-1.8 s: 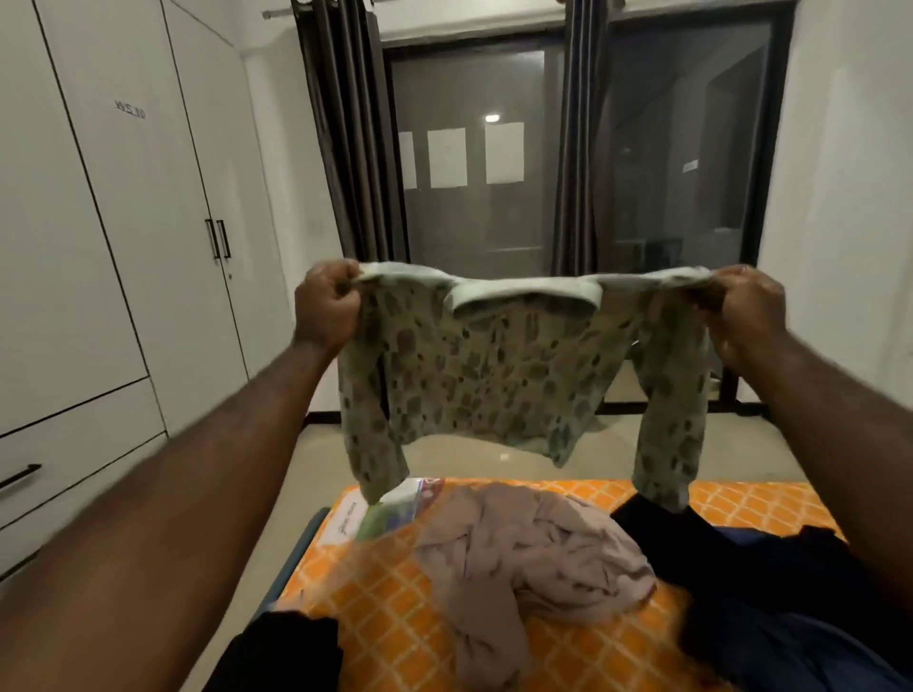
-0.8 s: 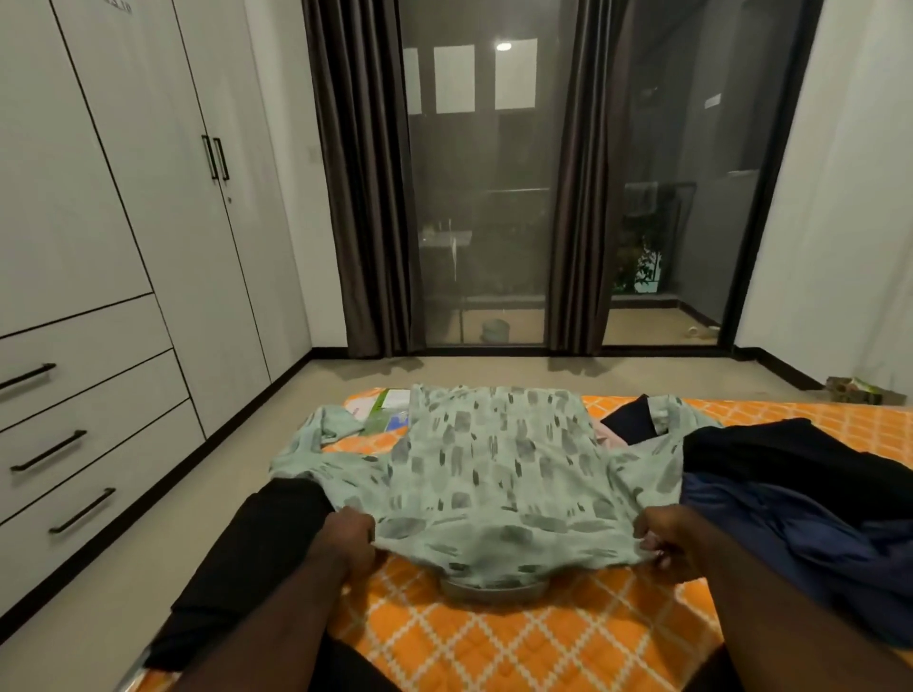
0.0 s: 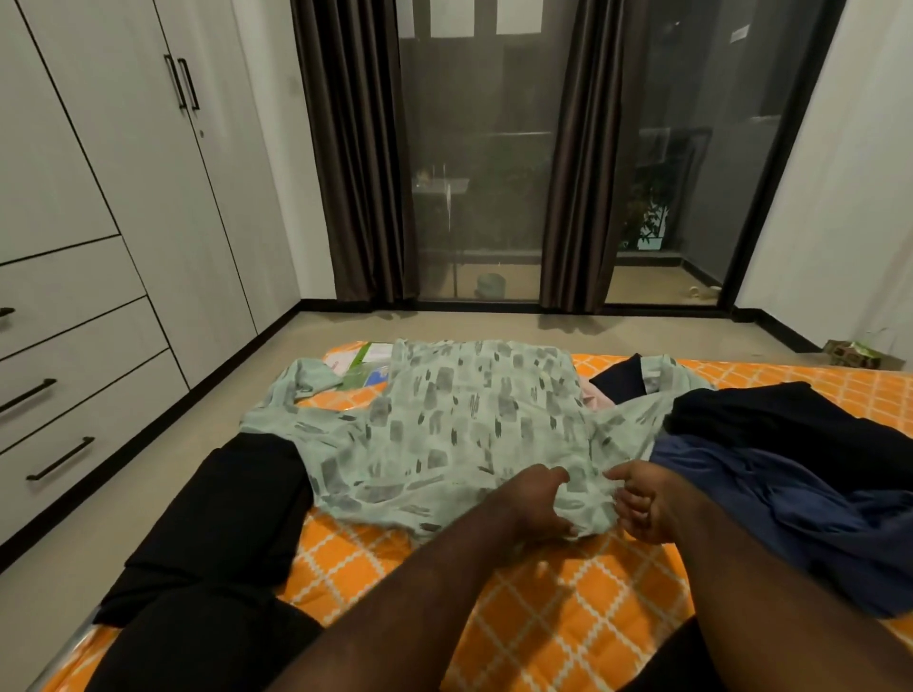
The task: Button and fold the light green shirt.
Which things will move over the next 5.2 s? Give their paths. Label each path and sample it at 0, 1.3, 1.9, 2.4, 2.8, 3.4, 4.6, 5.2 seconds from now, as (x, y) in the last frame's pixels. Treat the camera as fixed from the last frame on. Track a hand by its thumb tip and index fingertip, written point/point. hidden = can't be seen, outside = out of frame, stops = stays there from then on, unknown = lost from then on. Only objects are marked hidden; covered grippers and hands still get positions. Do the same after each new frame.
light green patterned shirt: (471, 431) (468, 423) (435, 425) (447, 431) (445, 439) (475, 446) (451, 396) (449, 438)
left hand: (575, 533)/(566, 478) (578, 476)/(580, 460) (499, 472)/(496, 447) (487, 489)/(477, 467) (488, 494)/(468, 476) (496, 395)/(483, 393) (511, 384)/(506, 384) (477, 391)/(463, 406)
right hand: (603, 484)/(613, 495) (640, 410)/(634, 408) (470, 407)/(465, 404) (513, 538)/(524, 515) (545, 548)/(536, 540) (543, 401)/(541, 403) (536, 343)/(540, 344) (489, 344)/(495, 350)

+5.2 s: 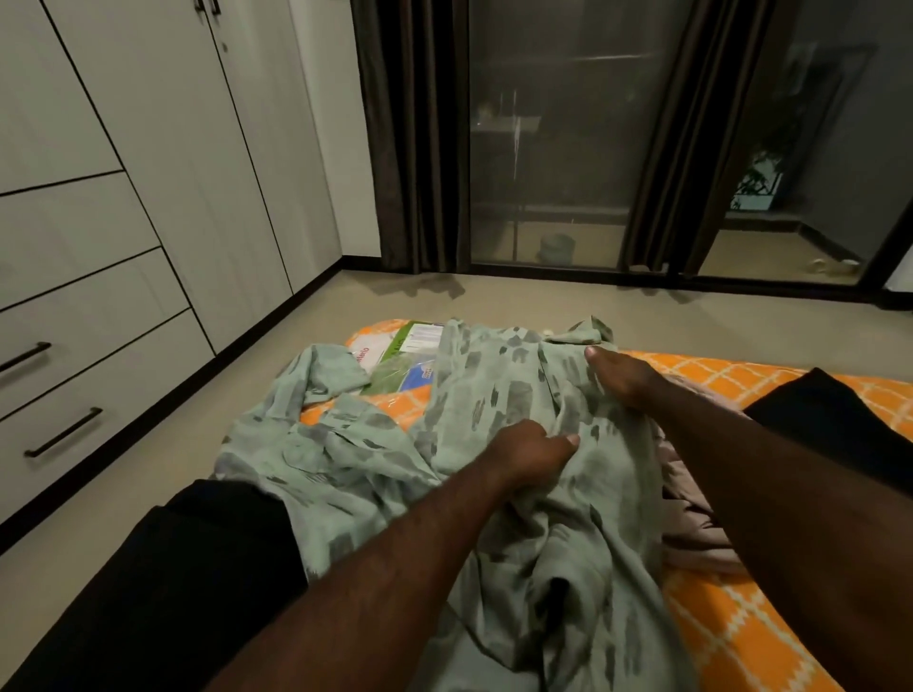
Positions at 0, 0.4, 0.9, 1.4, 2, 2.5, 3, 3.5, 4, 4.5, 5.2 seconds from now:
light green patterned shirt: (521, 492) (539, 565) (521, 538) (552, 553) (557, 481) (539, 523) (516, 580) (523, 563) (535, 578) (533, 591) (536, 593)
left hand: (576, 432)/(545, 445) (578, 500)/(534, 450) outside/(576, 592) (602, 676)/(543, 681) (576, 368)/(566, 366) (528, 387)/(506, 362) (471, 583)/(420, 567) (494, 577)/(438, 584) (465, 527)/(448, 552) outside outside
right hand: (591, 347)/(595, 354) (616, 471)/(636, 464) outside/(693, 639) outside (602, 379)/(603, 373) (607, 406)/(596, 369) (569, 649)/(561, 570) outside/(554, 582) (527, 639)/(539, 586) (706, 503)/(643, 500) (671, 543)/(660, 577)

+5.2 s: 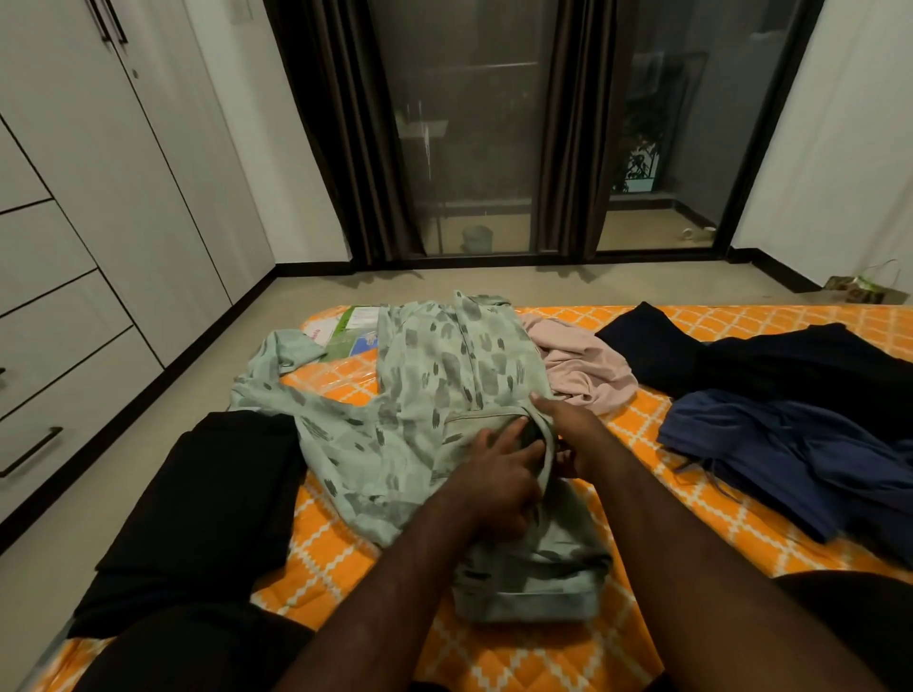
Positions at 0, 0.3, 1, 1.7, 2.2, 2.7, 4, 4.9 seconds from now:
light green patterned shirt: (449, 435) (448, 435) (483, 440) (454, 389) (483, 441) (484, 441) (467, 416) (454, 449)
left hand: (529, 515)/(534, 504) (532, 509)/(534, 498) (506, 386)/(512, 383) (495, 417)/(492, 413) (492, 415)/(489, 416) (459, 415)/(459, 411) (495, 457)/(502, 411) (374, 505)/(360, 488)
right hand: (522, 393)/(524, 421) (529, 406)/(529, 421) (624, 252)/(573, 258) (516, 304)/(516, 321) (534, 394)/(547, 397) (569, 409)/(586, 406) (500, 465)/(502, 397) (513, 510)/(483, 450)

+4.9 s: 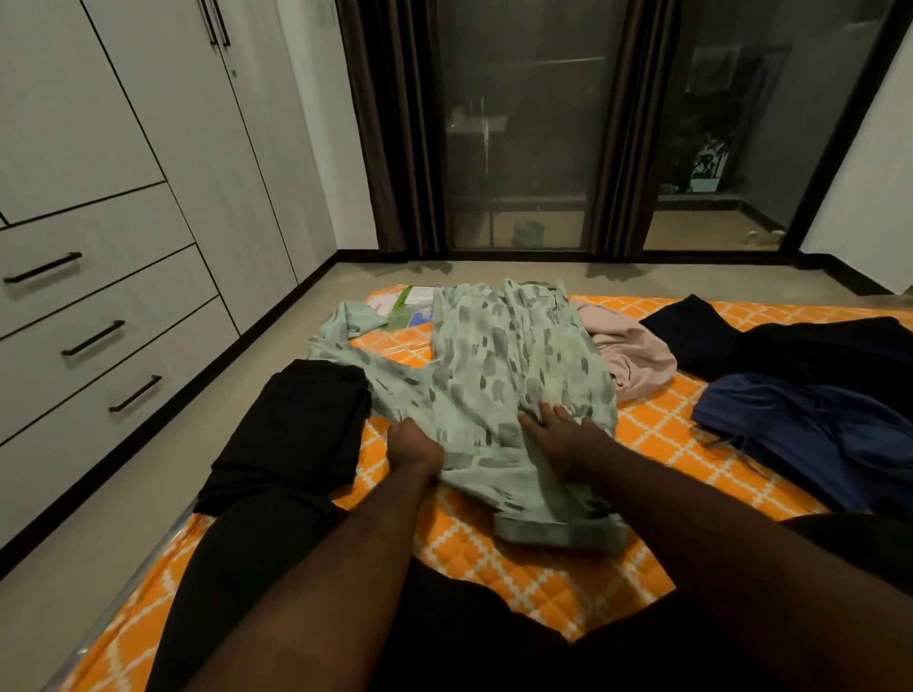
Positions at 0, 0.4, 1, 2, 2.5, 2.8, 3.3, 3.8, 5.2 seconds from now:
light green patterned shirt: (499, 407) (506, 407) (532, 389) (524, 401) (519, 412) (509, 402) (510, 402) (525, 393) (531, 395)
left hand: (427, 447)/(415, 433) (448, 433)/(427, 383) (558, 465)/(577, 405) (538, 470)/(531, 474) (468, 356)/(473, 361) (466, 337)/(458, 344) (456, 314)/(454, 319) (508, 281)/(514, 284) (492, 295)/(490, 303)
right hand: (549, 464)/(525, 411) (551, 476)/(526, 403) (550, 471)/(538, 438) (552, 490)/(552, 482) (532, 358)/(524, 365) (472, 323)/(463, 310) (478, 328)/(474, 312) (509, 304)/(505, 304) (548, 282)/(550, 282)

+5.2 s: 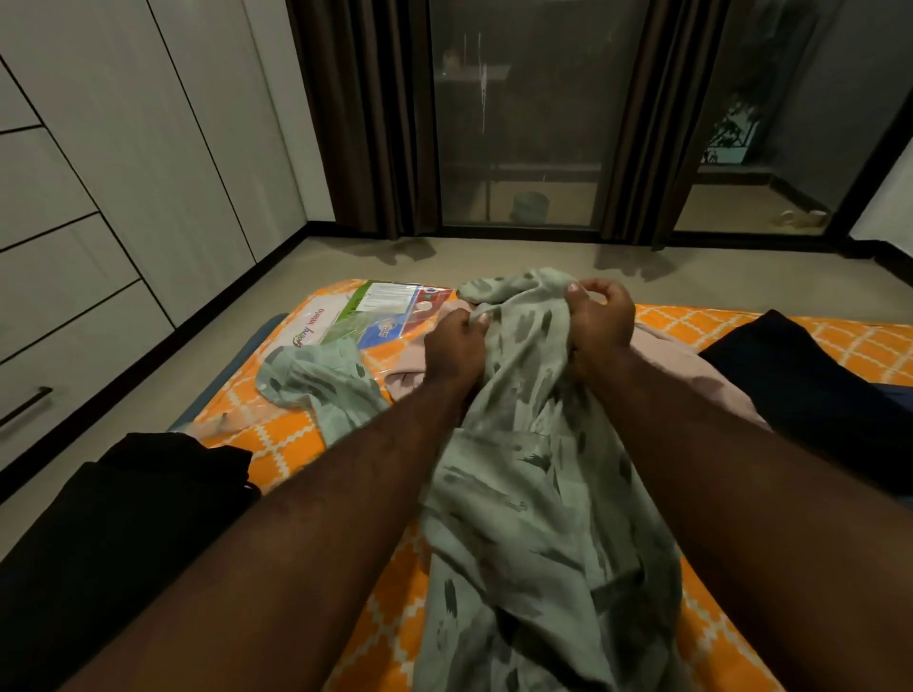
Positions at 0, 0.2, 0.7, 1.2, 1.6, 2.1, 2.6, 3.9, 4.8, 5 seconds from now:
light green patterned shirt: (535, 478) (534, 486) (532, 550) (544, 536) (536, 547) (534, 566) (527, 563) (524, 567) (549, 479) (548, 477)
left hand: (479, 313)/(476, 323) (471, 338)/(462, 342) (434, 494)/(387, 503) (464, 551)/(457, 515) (445, 481)/(453, 472) (391, 460)/(413, 440) (415, 468)/(444, 459) (462, 435)/(447, 375) (523, 326)/(474, 300) (518, 395)/(483, 356)
right hand: (568, 297)/(572, 296) (565, 349)/(589, 334) (499, 474)/(501, 442) (602, 516)/(619, 506) (490, 466)/(495, 419) (471, 455)/(478, 472) (488, 478)/(510, 480) (511, 413)/(480, 377) (544, 339)/(550, 322) (566, 387)/(569, 362)

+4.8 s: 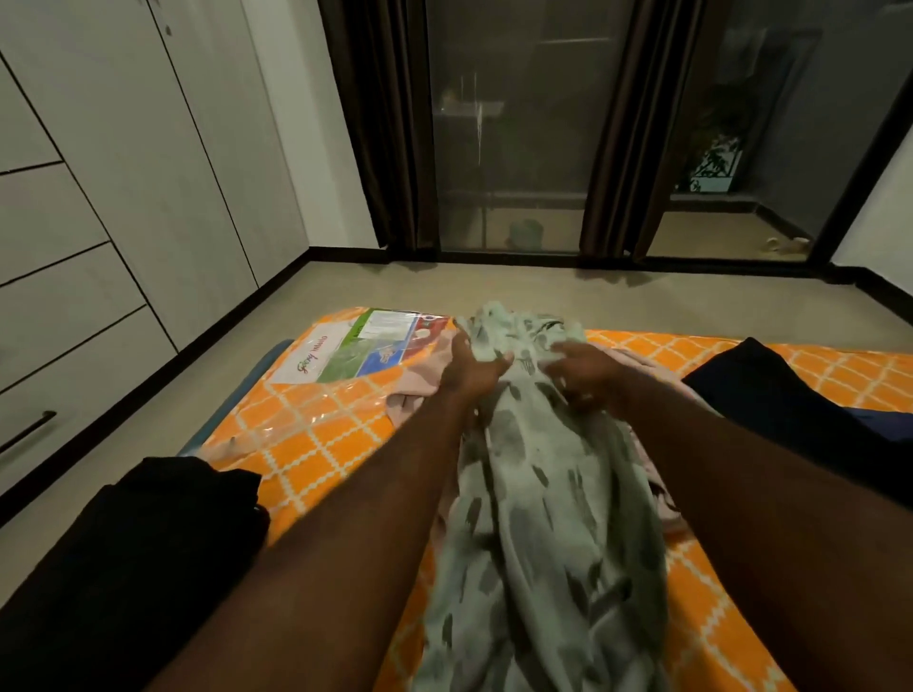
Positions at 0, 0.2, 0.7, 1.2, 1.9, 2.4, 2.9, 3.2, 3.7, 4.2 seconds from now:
light green patterned shirt: (542, 499) (540, 498) (548, 599) (552, 607) (547, 627) (538, 509) (539, 474) (543, 461) (540, 449) (544, 459)
left hand: (516, 355)/(470, 330) (512, 420)/(479, 382) (500, 630)/(467, 545) outside/(488, 628) (478, 621)/(452, 593) (493, 374)/(474, 389) (500, 358)/(482, 351) (514, 361)/(518, 366) (515, 334)/(522, 330) (517, 351)/(499, 296)
right hand: (536, 366)/(541, 351) (557, 412)/(560, 388) (553, 594)/(588, 537) (556, 688)/(595, 579) (587, 605)/(610, 591) (587, 364)/(596, 372) (547, 356)/(557, 357) (541, 356)/(538, 365) (554, 336)/(546, 319) (582, 350)/(568, 312)

